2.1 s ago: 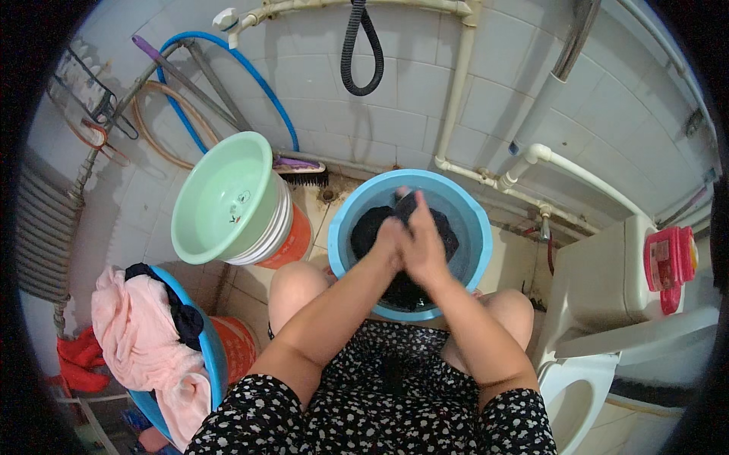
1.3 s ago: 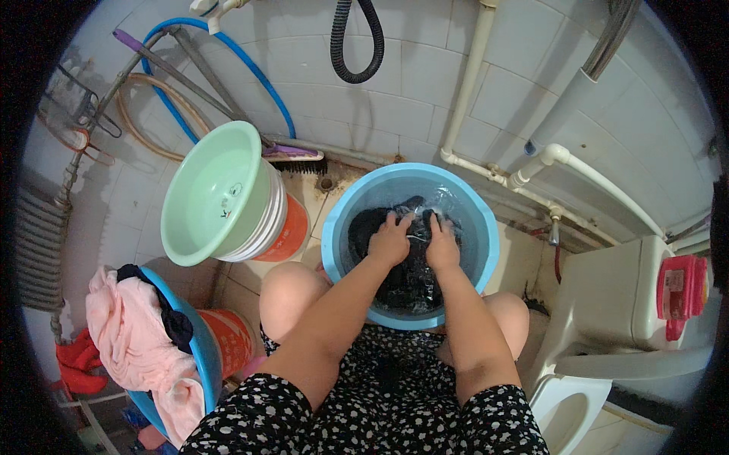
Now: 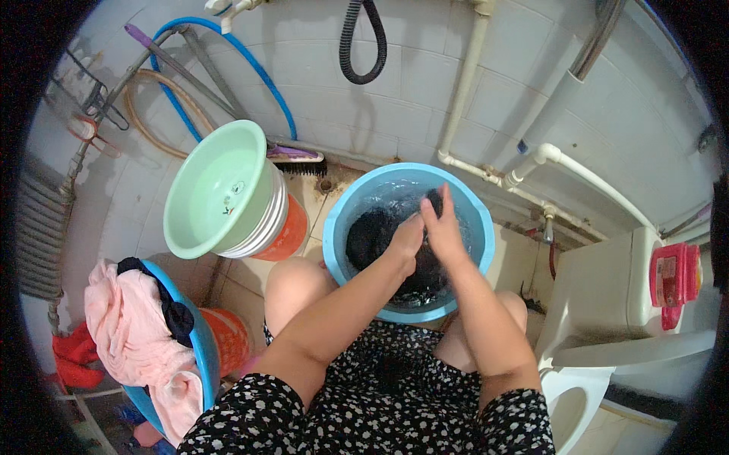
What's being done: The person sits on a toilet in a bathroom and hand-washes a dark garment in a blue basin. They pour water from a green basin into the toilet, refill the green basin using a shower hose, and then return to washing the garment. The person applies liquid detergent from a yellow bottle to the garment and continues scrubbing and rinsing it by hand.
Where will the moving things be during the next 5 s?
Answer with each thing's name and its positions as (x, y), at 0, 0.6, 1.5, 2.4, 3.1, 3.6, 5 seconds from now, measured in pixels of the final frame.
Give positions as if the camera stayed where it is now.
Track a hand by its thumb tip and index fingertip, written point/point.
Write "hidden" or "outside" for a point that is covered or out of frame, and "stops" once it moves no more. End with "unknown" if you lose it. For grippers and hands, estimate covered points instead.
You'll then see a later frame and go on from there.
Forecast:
black garment with white lace trim: (418, 262) (419, 261) (412, 261) (418, 261) (406, 260) (404, 243) (399, 257)
left hand: (424, 208)/(432, 209) (425, 209)/(438, 211) (417, 183)/(427, 173) (460, 214)/(432, 160) (412, 177)/(430, 183) (423, 197)/(440, 197) (406, 185)/(427, 186)
right hand: (423, 204)/(434, 191) (420, 188)/(429, 193) (409, 204)/(422, 175) (458, 188)/(442, 177) (438, 190)/(434, 185) (433, 184)/(437, 176) (401, 208)/(416, 178)

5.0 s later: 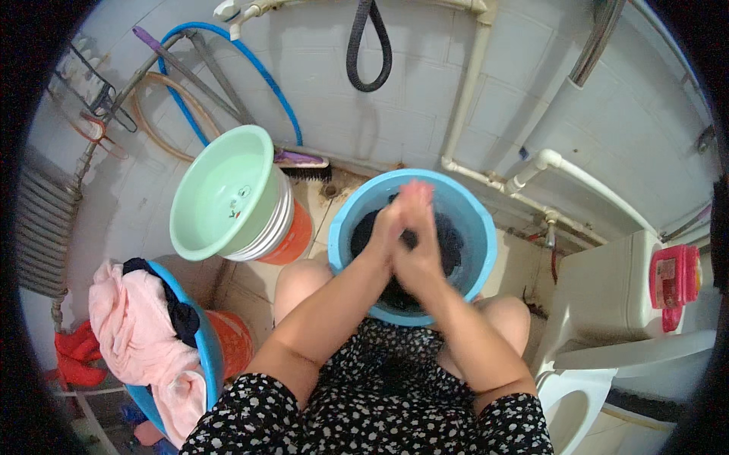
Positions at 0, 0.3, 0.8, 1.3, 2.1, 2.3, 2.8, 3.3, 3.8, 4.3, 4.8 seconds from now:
black garment with white lace trim: (403, 262) (406, 252) (430, 250) (425, 239) (441, 244) (441, 243) (422, 233) (388, 235) (412, 243) (423, 254) (425, 244)
left hand: (410, 192)/(431, 192) (415, 200)/(431, 197) (410, 192)/(441, 190) (395, 173)/(407, 178) (432, 225)/(436, 204) (430, 222)/(430, 207) (361, 157)/(362, 150) (297, 139)/(300, 132) (411, 181)/(416, 178) (443, 216)/(437, 206) (415, 182)/(417, 186)
right hand: (405, 214)/(419, 184) (409, 214)/(426, 183) (481, 173)/(461, 176) (530, 177)/(497, 190) (554, 183)/(513, 182) (548, 184)/(507, 186) (514, 184)/(480, 189) (448, 231)/(447, 221) (472, 193)/(449, 198) (441, 233)/(439, 210) (449, 216)/(449, 204)

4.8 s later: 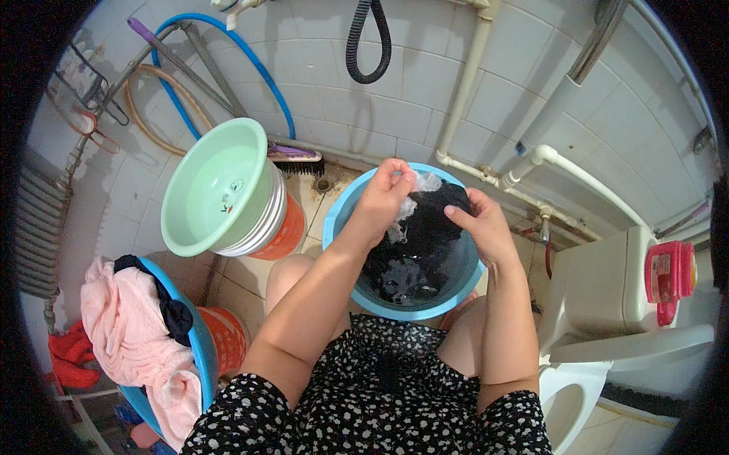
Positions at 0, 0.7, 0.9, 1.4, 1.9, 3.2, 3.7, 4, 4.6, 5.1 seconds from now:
black garment with white lace trim: (424, 237) (423, 239) (423, 243) (423, 238) (430, 228) (414, 268) (411, 247) (412, 230) (438, 215) (411, 267)
left hand: (414, 175)/(416, 178) (428, 187)/(434, 190) (422, 183)/(424, 186) (412, 216)/(405, 189) (377, 196)/(378, 193) (410, 186)/(427, 176) (385, 157)/(412, 145) (417, 164)/(410, 136) (410, 194)/(396, 163) (396, 187)/(411, 170)
right hand: (448, 209)/(448, 197) (445, 219)/(447, 198) (443, 212)/(442, 203) (503, 189)/(506, 180) (513, 185)/(508, 177) (424, 183)/(418, 156) (435, 176)/(434, 155) (457, 176)/(435, 173) (518, 175)/(494, 159) (393, 200)/(409, 162)

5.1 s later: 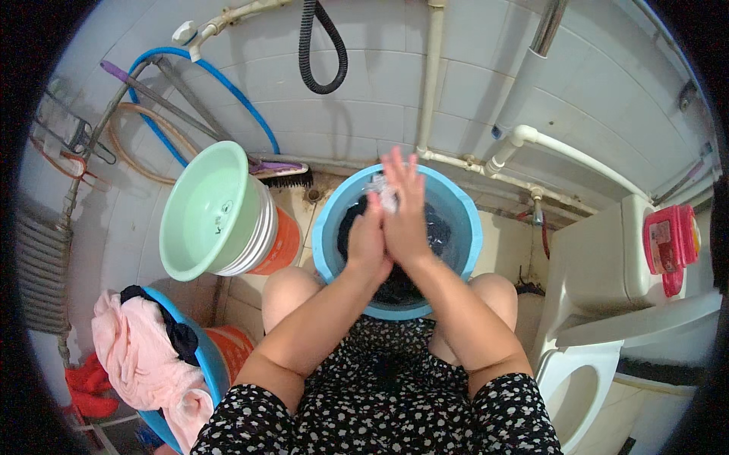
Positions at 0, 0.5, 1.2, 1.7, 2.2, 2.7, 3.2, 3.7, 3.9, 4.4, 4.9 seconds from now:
black garment with white lace trim: (396, 267) (389, 214) (348, 227) (351, 232) (410, 244) (394, 275) (399, 250) (401, 263) (399, 263) (388, 273) (400, 245)
left hand: (370, 191)/(385, 171) (323, 164)/(348, 155) (272, 157)/(294, 151) (296, 154)/(316, 152) (376, 247)/(369, 225) (378, 200)/(397, 189) (380, 216)/(358, 208) (391, 239)/(392, 225) (392, 230)/(399, 223) (386, 190)/(399, 193) (371, 187)/(361, 188)
right hand: (371, 203)/(381, 163) (449, 158)/(437, 166) (371, 274)/(369, 254) (400, 251)/(393, 237) (481, 178)/(479, 158) (385, 219)/(382, 187) (431, 219)/(427, 187) (411, 243)/(409, 217) (417, 233)/(412, 211) (382, 227)/(384, 198) (436, 194)/(439, 186)

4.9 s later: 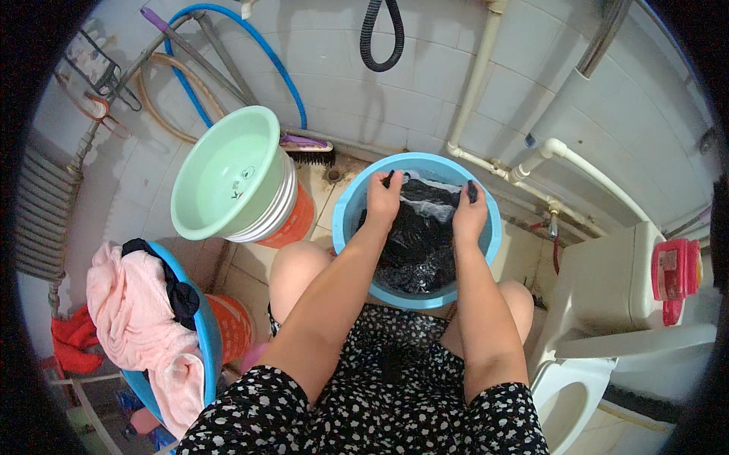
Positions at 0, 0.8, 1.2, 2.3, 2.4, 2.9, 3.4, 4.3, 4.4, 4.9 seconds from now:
black garment with white lace trim: (419, 235) (419, 233) (411, 238) (433, 225) (435, 219) (439, 230) (419, 232) (418, 242) (413, 245) (419, 251)
left hand: (399, 173)/(388, 173) (420, 168)/(425, 160) (409, 162)/(423, 165) (423, 162)/(434, 161) (412, 155)/(418, 152) (406, 219)/(414, 196) (396, 187)/(392, 177) (418, 183)/(424, 184) (415, 172)/(423, 176) (426, 181)/(431, 178)
right hand: (462, 190)/(465, 183) (435, 195)/(449, 179) (412, 205)/(414, 183) (490, 167)/(478, 159) (505, 168)/(491, 164) (526, 170)/(511, 167) (475, 185)/(484, 183) (446, 211)/(450, 198) (427, 221)/(433, 211) (425, 192)/(434, 165)

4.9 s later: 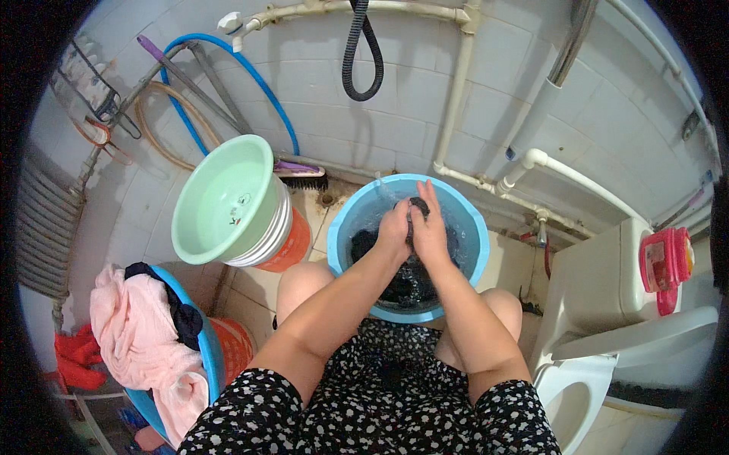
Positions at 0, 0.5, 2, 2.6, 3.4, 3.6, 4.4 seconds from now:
black garment with white lace trim: (408, 267) (406, 270) (431, 238) (396, 226) (398, 230) (390, 240) (400, 269)
left hand: (411, 200)/(416, 197) (427, 194)/(414, 179) (419, 219)/(420, 199) (371, 183)/(384, 172) (369, 165)/(386, 175) (359, 158)/(386, 166) (403, 191)/(415, 191)
right hand: (410, 212)/(416, 184) (431, 197)/(411, 192) (506, 173)/(495, 165) (452, 233)/(454, 187) (447, 222)/(438, 194) (419, 237)/(404, 219) (405, 211)/(416, 184)

